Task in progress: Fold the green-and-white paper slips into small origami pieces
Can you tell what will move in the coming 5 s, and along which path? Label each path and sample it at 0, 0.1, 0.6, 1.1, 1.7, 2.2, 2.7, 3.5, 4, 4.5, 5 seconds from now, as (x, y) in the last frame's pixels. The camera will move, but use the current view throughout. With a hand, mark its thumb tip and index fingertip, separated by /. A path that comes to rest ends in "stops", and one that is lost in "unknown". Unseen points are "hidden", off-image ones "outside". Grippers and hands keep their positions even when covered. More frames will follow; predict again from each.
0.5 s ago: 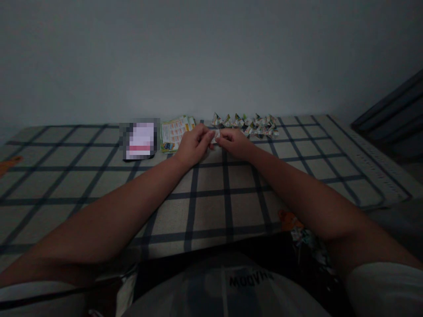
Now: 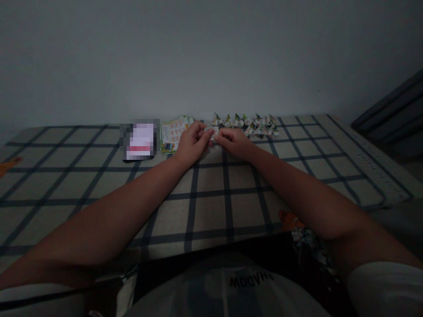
folded green-and-white origami piece: (213, 136) (213, 134) (212, 132) (213, 134) (214, 133) (216, 133) (217, 133) (213, 124) stops
left hand: (215, 130)/(208, 135) (214, 129)/(208, 134) (215, 125)/(209, 135) (214, 126)/(207, 139) (218, 134)/(210, 140) (216, 131)/(216, 136) (214, 130)/(213, 129) (202, 119)/(201, 121) (217, 134)/(206, 121) (211, 128)/(202, 117) (215, 133)/(207, 121)
right hand: (214, 137)/(223, 145) (214, 137)/(221, 146) (214, 137)/(222, 144) (213, 138)/(222, 144) (215, 135)/(221, 142) (216, 128)/(217, 131) (217, 129)/(217, 131) (222, 117)/(223, 121) (221, 119)/(223, 124) (220, 120)/(223, 124) (223, 117)/(225, 122)

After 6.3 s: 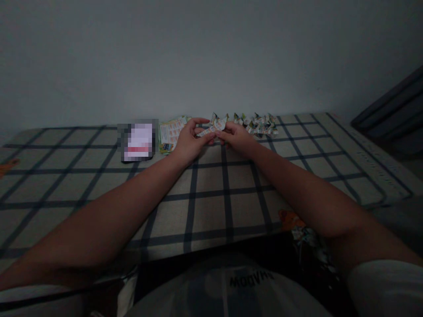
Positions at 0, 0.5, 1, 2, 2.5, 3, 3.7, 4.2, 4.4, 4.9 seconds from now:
folded green-and-white origami piece: (215, 127) (215, 127) (215, 127) (213, 124) (212, 126) (209, 128) (213, 135) (214, 138) stops
left hand: (216, 135)/(208, 123) (216, 135)/(209, 123) (217, 133)/(207, 119) (209, 127)/(203, 113) (212, 133)/(203, 113) (213, 131)/(206, 116) (216, 137)/(210, 117) (214, 141)/(213, 122) stops
right hand: (213, 130)/(219, 134) (214, 129)/(218, 133) (216, 127)/(221, 126) (217, 128)/(223, 127) (216, 132)/(222, 131) (214, 134)/(219, 131) (218, 135)/(219, 134) (216, 137)/(220, 139) stops

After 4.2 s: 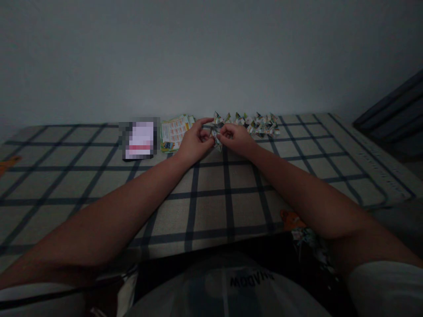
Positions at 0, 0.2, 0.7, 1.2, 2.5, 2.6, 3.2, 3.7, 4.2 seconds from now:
right hand: (217, 136)/(222, 139) (218, 137)/(224, 139) (218, 137)/(223, 139) (217, 136)/(221, 141) (215, 139)/(212, 133) (215, 139)/(213, 134) (215, 141)/(214, 137) stops

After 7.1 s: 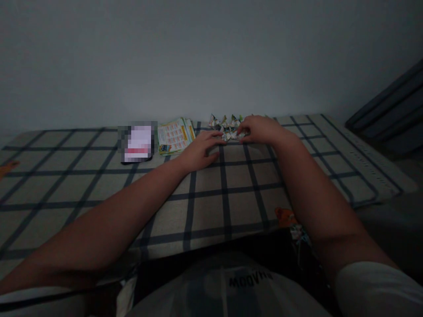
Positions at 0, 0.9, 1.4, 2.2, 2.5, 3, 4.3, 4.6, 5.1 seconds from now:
green-and-white printed paper slip: (174, 137) (174, 137) (177, 130) (198, 131) (199, 137) (200, 143) (202, 131) stops
left hand: (218, 155)/(226, 144) (216, 149)/(223, 142) (195, 152)/(184, 136) (195, 144)/(195, 143) (200, 151)/(201, 150) (200, 147)/(199, 142) (199, 128)/(197, 127) (201, 130)/(200, 128) (203, 131)/(201, 130)
right hand: (241, 140)/(239, 135) (226, 134)/(230, 135) (209, 155)/(212, 154) (199, 151)/(204, 118) (199, 153)/(203, 119) (205, 143)/(202, 129) (217, 125)/(219, 127) stops

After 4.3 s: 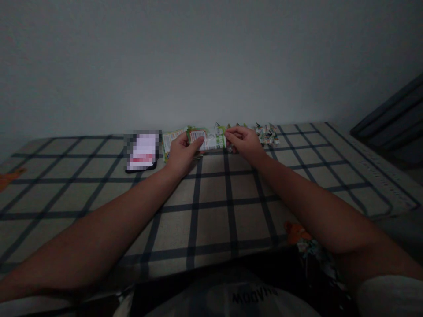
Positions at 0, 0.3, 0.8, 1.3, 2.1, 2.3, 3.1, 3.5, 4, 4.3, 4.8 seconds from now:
green-and-white printed paper slip: (208, 141) (209, 142) (210, 141) (211, 142) (211, 142) (211, 142) (215, 154) (213, 150) (203, 139) stops
left hand: (205, 137)/(202, 136) (207, 139)/(205, 137) (209, 140)/(206, 138) (210, 140)/(206, 139) (209, 140)/(206, 138) (209, 141)/(206, 139) (217, 152)/(216, 152) (214, 147)/(213, 147) (201, 137)/(201, 137) stops
right hand: (222, 134)/(224, 136) (223, 135)/(225, 137) (223, 135)/(225, 134) (224, 135)/(225, 135) (224, 135)/(225, 135) (225, 135)/(225, 135) (221, 142)/(220, 141) (218, 143)/(220, 145) (220, 145)/(217, 133) (221, 149)/(217, 149) (225, 147)/(221, 147)

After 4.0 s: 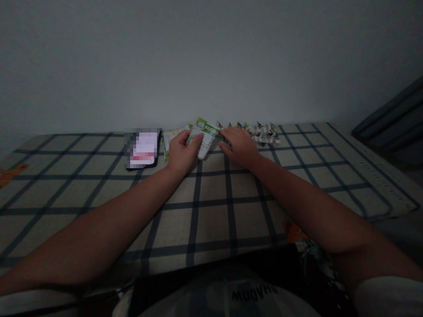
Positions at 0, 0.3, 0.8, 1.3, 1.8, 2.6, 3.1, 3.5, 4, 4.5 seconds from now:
green-and-white printed paper slip: (204, 137) (202, 136) (203, 137) (204, 138) (201, 136) (213, 147) (214, 148) (213, 147) (216, 145) (214, 141)
left hand: (202, 136)/(201, 136) (201, 134)/(200, 136) (201, 135)/(201, 135) (202, 136)/(202, 136) (200, 132)/(198, 134) (210, 140)/(206, 147) (212, 140)/(209, 147) (212, 140)/(211, 145) (213, 142)/(209, 151) (209, 138)/(205, 149)
right hand: (221, 144)/(217, 132) (221, 148)/(217, 148) (225, 146)/(222, 146) (230, 144)/(225, 143) (207, 150)/(208, 151) (217, 140)/(222, 145) (218, 137)/(226, 145) (221, 132)/(223, 139) (224, 127)/(226, 135) (218, 135)/(225, 142)

